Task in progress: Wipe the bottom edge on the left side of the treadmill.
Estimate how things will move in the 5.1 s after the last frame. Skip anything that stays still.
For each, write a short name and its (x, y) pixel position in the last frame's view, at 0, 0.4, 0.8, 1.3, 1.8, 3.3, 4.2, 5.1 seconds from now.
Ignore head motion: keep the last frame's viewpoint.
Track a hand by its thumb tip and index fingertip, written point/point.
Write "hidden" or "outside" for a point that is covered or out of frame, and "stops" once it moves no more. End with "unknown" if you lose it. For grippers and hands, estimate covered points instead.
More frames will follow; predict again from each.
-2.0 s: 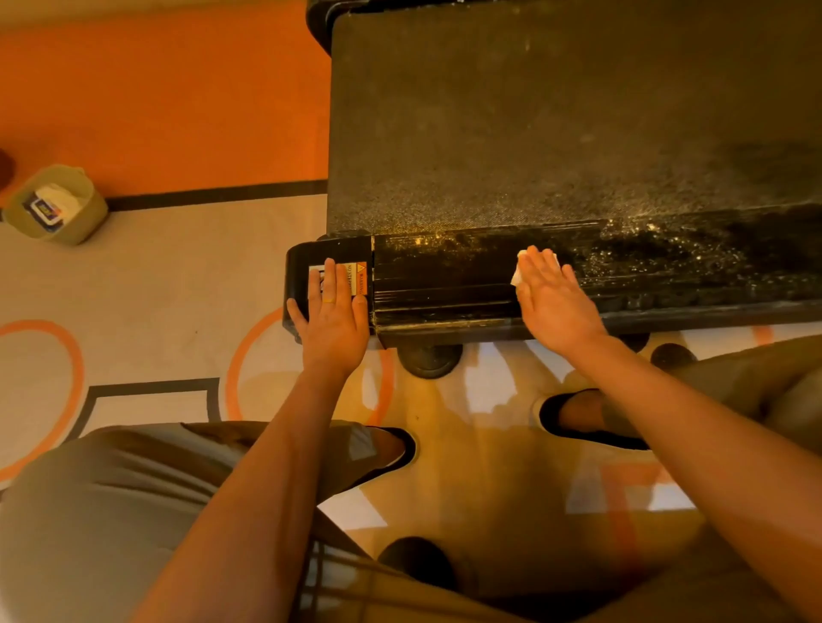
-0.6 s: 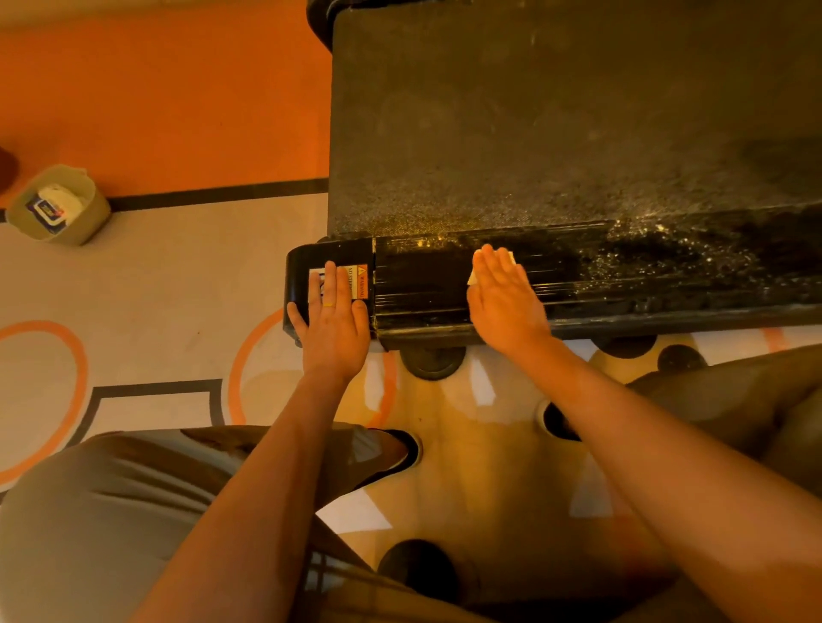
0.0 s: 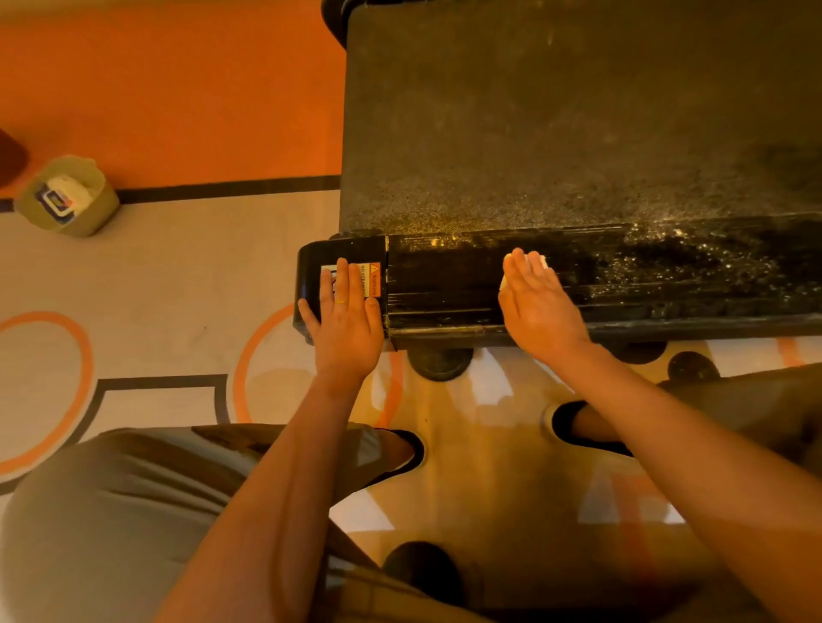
white folded cleaning wipe: (525, 271) (400, 257) (478, 254) (543, 262) (415, 249) (540, 254) (563, 304) (672, 302)
left hand: (365, 297)/(349, 266) (366, 297)/(349, 266) (366, 298)/(349, 267) (366, 298)/(349, 266) (366, 298)/(349, 266) (463, 271)/(437, 243) (479, 276)/(452, 248) (530, 284)/(502, 253)
right hand: (508, 284)/(513, 256) (383, 279)/(387, 244) (458, 271)/(465, 241) (525, 273)/(530, 255) (397, 267)/(400, 233) (523, 273)/(533, 238) (570, 328)/(556, 279) (691, 329)/(669, 275)

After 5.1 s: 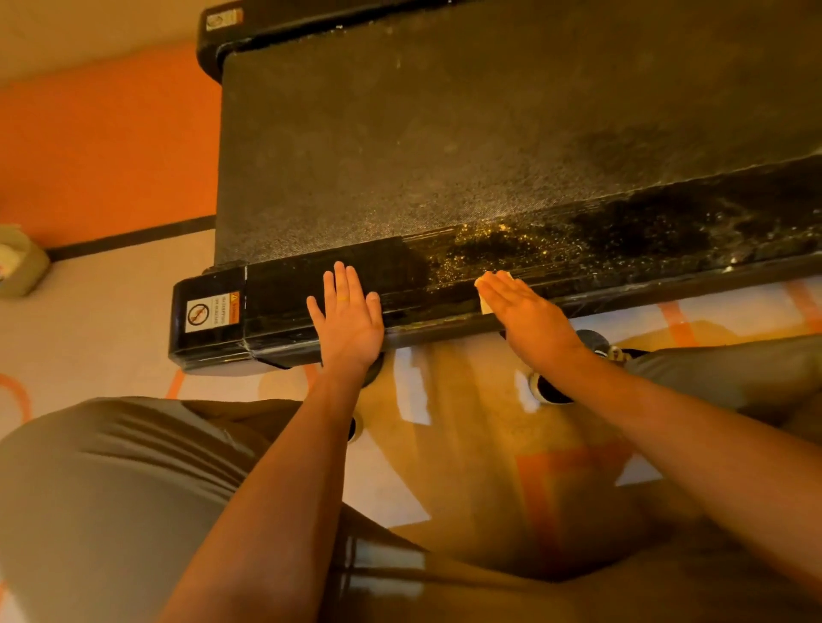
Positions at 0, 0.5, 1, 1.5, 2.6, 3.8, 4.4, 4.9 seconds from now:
white folded cleaning wipe: (495, 292) (511, 291) (546, 283) (463, 303) (477, 282) (517, 285) (470, 278) (537, 268)
right hand: (516, 313)/(485, 267) (547, 334)/(509, 286) (575, 324)/(538, 267) (461, 334)/(452, 291) (460, 303)/(464, 267) (502, 301)/(504, 267) (454, 294)/(457, 263) (526, 277)/(532, 250)

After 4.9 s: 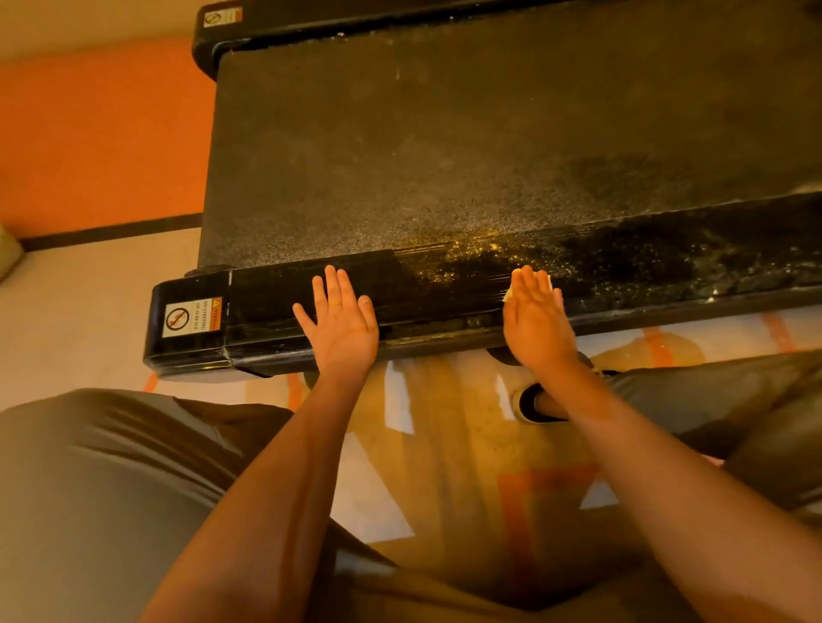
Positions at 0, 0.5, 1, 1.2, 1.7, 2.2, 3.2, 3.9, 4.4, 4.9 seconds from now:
white folded cleaning wipe: (527, 289) (568, 283) (423, 296) (419, 293) (457, 289) (543, 280) (467, 273) (526, 269) (468, 278) (448, 274)
right hand: (515, 298)/(522, 271) (555, 295)/(566, 267) (406, 312)/(410, 278) (412, 311)/(410, 273) (452, 305)/(453, 269) (531, 294)/(539, 265) (451, 291)/(454, 257) (516, 284)/(513, 257) (449, 295)/(453, 266) (442, 290)/(438, 257)

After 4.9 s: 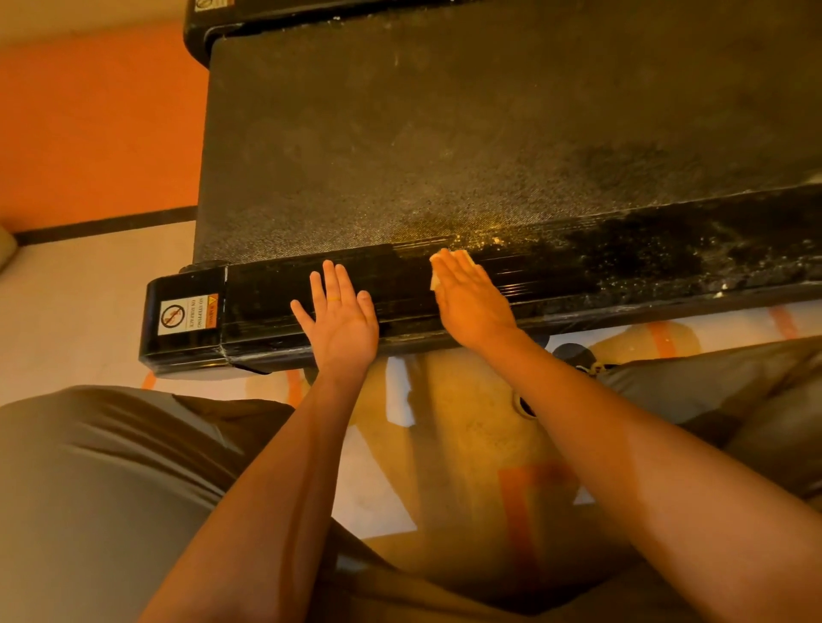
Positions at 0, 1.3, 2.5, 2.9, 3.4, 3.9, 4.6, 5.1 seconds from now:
white folded cleaning wipe: (450, 268) (400, 265) (499, 239) (507, 236) (501, 239) (513, 298) (575, 295) (613, 291)
left hand: (357, 293)/(334, 267) (357, 293)/(334, 267) (357, 293)/(335, 266) (357, 286)/(334, 263) (403, 293)/(375, 273) (465, 290)/(437, 265) (477, 291)/(449, 265) (519, 296)/(494, 265)
right hand: (443, 285)/(439, 251) (378, 287)/(386, 255) (487, 252)/(489, 224) (492, 252)/(498, 222) (475, 249)/(484, 220) (530, 324)/(507, 277) (590, 324)/(569, 269) (624, 314)/(606, 263)

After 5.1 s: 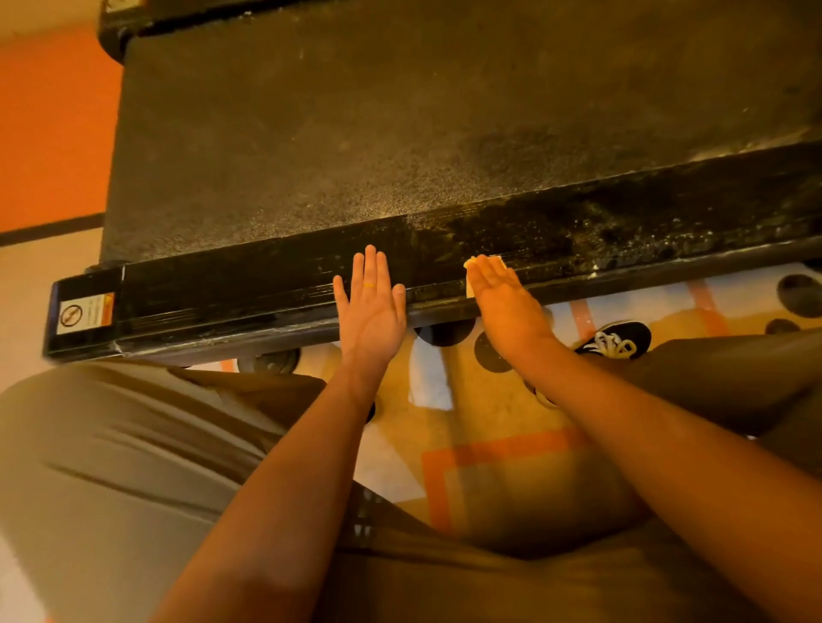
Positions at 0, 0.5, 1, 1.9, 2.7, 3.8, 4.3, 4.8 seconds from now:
white folded cleaning wipe: (483, 276) (519, 265) (574, 257) (468, 267) (493, 262) (473, 255) (541, 246) (545, 243)
left hand: (393, 284)/(375, 255) (396, 284)/(377, 254) (398, 283)/(377, 255) (369, 278)/(347, 252) stops
right hand: (494, 298)/(475, 249) (535, 290)/(517, 240) (586, 290)/(573, 235) (436, 300)/(459, 251) (469, 289)/(487, 242) (449, 275)/(466, 237) (519, 264)/(533, 229) (522, 259)/(538, 231)

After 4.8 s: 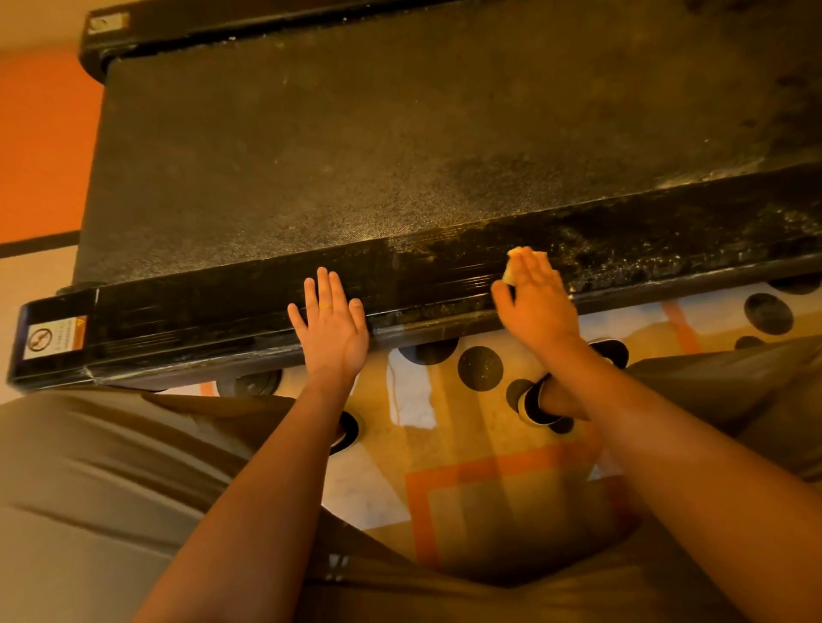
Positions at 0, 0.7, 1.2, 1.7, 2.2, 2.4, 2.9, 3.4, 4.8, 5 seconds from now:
white folded cleaning wipe: (523, 266) (401, 280) (423, 276) (513, 265) (385, 272) (426, 265) (449, 264) (463, 273) (530, 248) (457, 270)
right hand: (500, 282)/(516, 254) (386, 300)/(392, 265) (410, 297)/(414, 262) (492, 281)/(504, 253) (364, 292)/(370, 262) (413, 283)/(416, 252) (432, 283)/(439, 247) (435, 292)/(452, 258) (507, 260)/(520, 237) (435, 286)/(446, 253)

